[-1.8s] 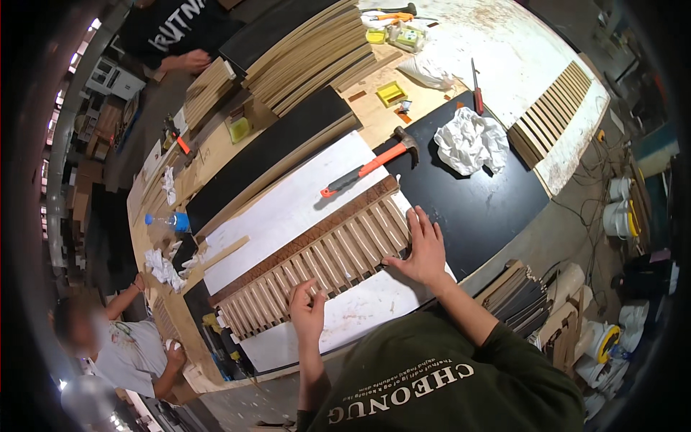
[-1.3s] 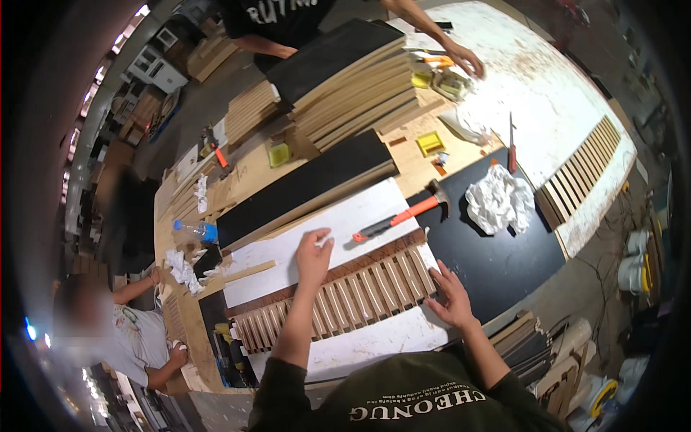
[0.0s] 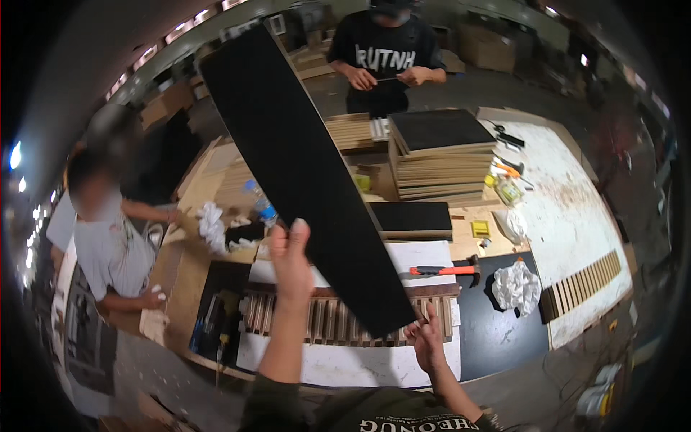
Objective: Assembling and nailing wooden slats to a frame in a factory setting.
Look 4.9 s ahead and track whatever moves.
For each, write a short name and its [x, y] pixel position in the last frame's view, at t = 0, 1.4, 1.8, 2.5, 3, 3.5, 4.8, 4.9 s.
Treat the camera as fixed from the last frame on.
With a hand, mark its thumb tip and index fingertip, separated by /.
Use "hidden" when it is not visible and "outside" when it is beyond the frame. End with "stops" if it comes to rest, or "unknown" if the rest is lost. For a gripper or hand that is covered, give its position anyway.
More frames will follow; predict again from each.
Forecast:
long black laminated board: [302, 178] [341, 317] [344, 318] [346, 324] [356, 326] [367, 324] [370, 327] [363, 326]
left hand: [306, 222]/[304, 209] [260, 314]/[250, 309] [268, 319]/[255, 308] [272, 325]/[258, 313] [266, 322]/[254, 311] [310, 301]/[295, 281] [343, 312]/[326, 287] [350, 309]/[330, 286]
right hand: [431, 325]/[429, 305] [478, 329]/[487, 312] [473, 329]/[484, 313] [458, 336]/[469, 322] [449, 334]/[462, 321] [436, 329]/[451, 314] [448, 345]/[446, 328] [450, 344]/[449, 326]

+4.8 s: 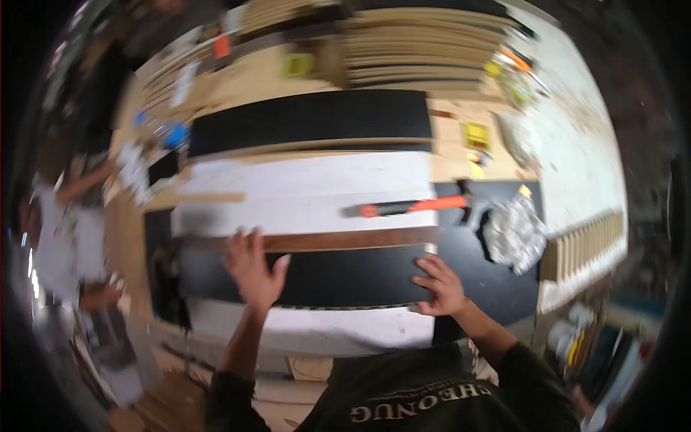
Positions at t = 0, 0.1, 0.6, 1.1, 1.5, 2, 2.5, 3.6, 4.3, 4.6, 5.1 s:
long black laminated board: [318, 279] [310, 277] [279, 272] [274, 271] [271, 271] [266, 274] [268, 271] [263, 277] stops
left hand: [285, 258]/[256, 231] [292, 255]/[262, 228] [238, 275]/[210, 268] [236, 288]/[206, 265] [258, 295]/[230, 264] [236, 284]/[211, 258] [263, 278]/[226, 246] [227, 361]/[244, 300] [279, 262]/[250, 220] [319, 275]/[303, 224] [316, 303]/[298, 255]
right hand: [419, 301]/[417, 279] [422, 299]/[422, 276] [424, 294]/[431, 259] [320, 299]/[320, 261] [283, 301]/[274, 258] [280, 300]/[272, 260] [280, 299]/[273, 259] [274, 267]/[249, 253] unknown

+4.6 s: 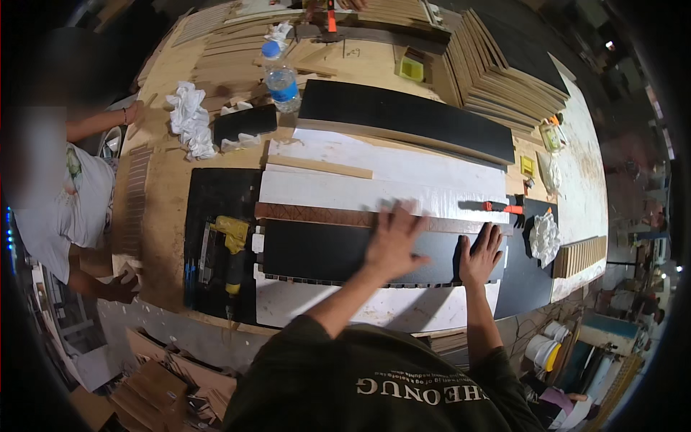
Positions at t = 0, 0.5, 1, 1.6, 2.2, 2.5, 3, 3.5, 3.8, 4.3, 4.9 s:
long black laminated board: [383, 256] [383, 256] [420, 259] [420, 250] [457, 256] [457, 256] [434, 255] [408, 249] [384, 229] stops
claw hammer with orange and black handle: [505, 208] [505, 208] [505, 208] [505, 208] [509, 203] [505, 191] stops
left hand: [426, 255]/[418, 209] [420, 282]/[410, 237] [275, 228]/[250, 206] [276, 226]/[252, 208] [464, 195]/[475, 173] [448, 202]/[454, 176] [364, 229]/[350, 205] [351, 253]/[327, 241] [306, 281]/[277, 277] [310, 284]/[282, 282] [312, 283]/[284, 280]
right hand: [464, 237]/[492, 224] [462, 232]/[490, 219] [486, 246]/[506, 242] [485, 247]/[490, 243] [482, 277]/[495, 252] [487, 278]/[492, 254] [486, 278]/[487, 258] [481, 279]/[486, 252] [483, 269]/[487, 244] [480, 268]/[479, 247] [467, 268]/[464, 246]

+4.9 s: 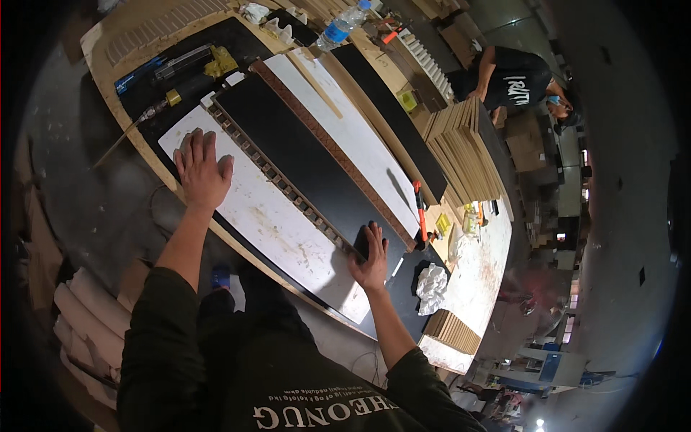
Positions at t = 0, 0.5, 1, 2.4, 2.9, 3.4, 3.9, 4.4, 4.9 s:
left hand: [226, 159]/[211, 133] [228, 158]/[213, 132] [226, 159]/[211, 134] [232, 161]/[215, 136] [234, 162]/[217, 137] [233, 162]/[216, 136] [230, 167]/[212, 140] [206, 160]/[210, 136] [211, 161]/[214, 139]
right hand: [359, 256]/[369, 229] [346, 246]/[357, 218] [339, 236]/[352, 205] [306, 201]/[316, 164] [294, 189]/[301, 152] [285, 176]/[290, 139] [265, 167]/[281, 128] unknown

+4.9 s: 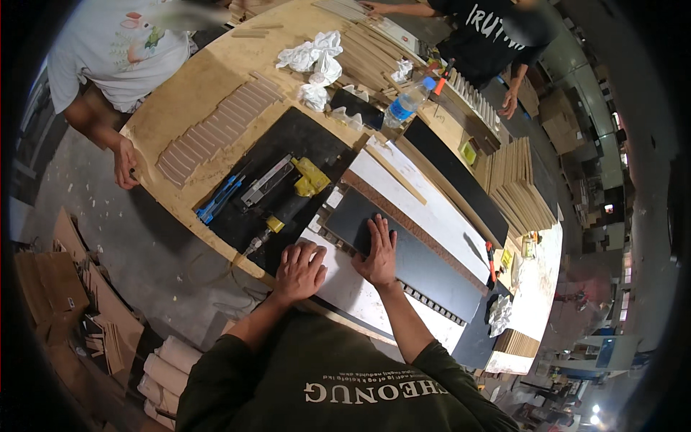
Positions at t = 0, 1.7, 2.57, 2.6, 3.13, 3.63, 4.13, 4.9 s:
left hand: [324, 269]/[321, 251] [313, 271]/[312, 256] [321, 273]/[323, 254] [318, 272]/[320, 252] [318, 273]/[317, 260] [319, 272]/[318, 257] [311, 266]/[312, 250] [320, 207]/[313, 208]
right hand: [360, 256]/[371, 221] [321, 249]/[337, 215] [336, 252]/[346, 218] [334, 247]/[345, 214] [328, 248]/[336, 212] [324, 237]/[336, 203] [318, 233]/[332, 203] [448, 303]/[454, 300]

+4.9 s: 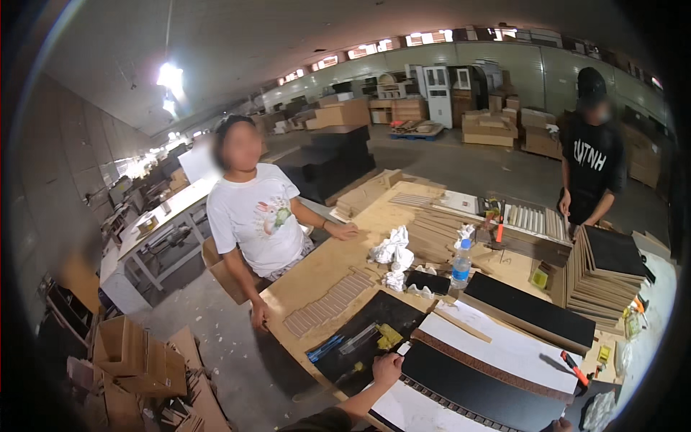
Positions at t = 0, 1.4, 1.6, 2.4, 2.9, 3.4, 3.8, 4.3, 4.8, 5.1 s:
claw hammer with orange and black handle: [577, 373] [577, 373] [577, 373] [576, 375] [504, 412] [540, 403] [509, 408] [436, 388] [429, 380] [415, 377]
left hand: [403, 358]/[399, 360] [471, 383]/[469, 366] [462, 378]/[462, 362] [560, 377]/[558, 373] [488, 420]/[483, 415] [511, 413]/[512, 402] [487, 418]/[487, 406] [424, 402]/[416, 394] [420, 394]/[411, 387] [404, 389]/[396, 385]

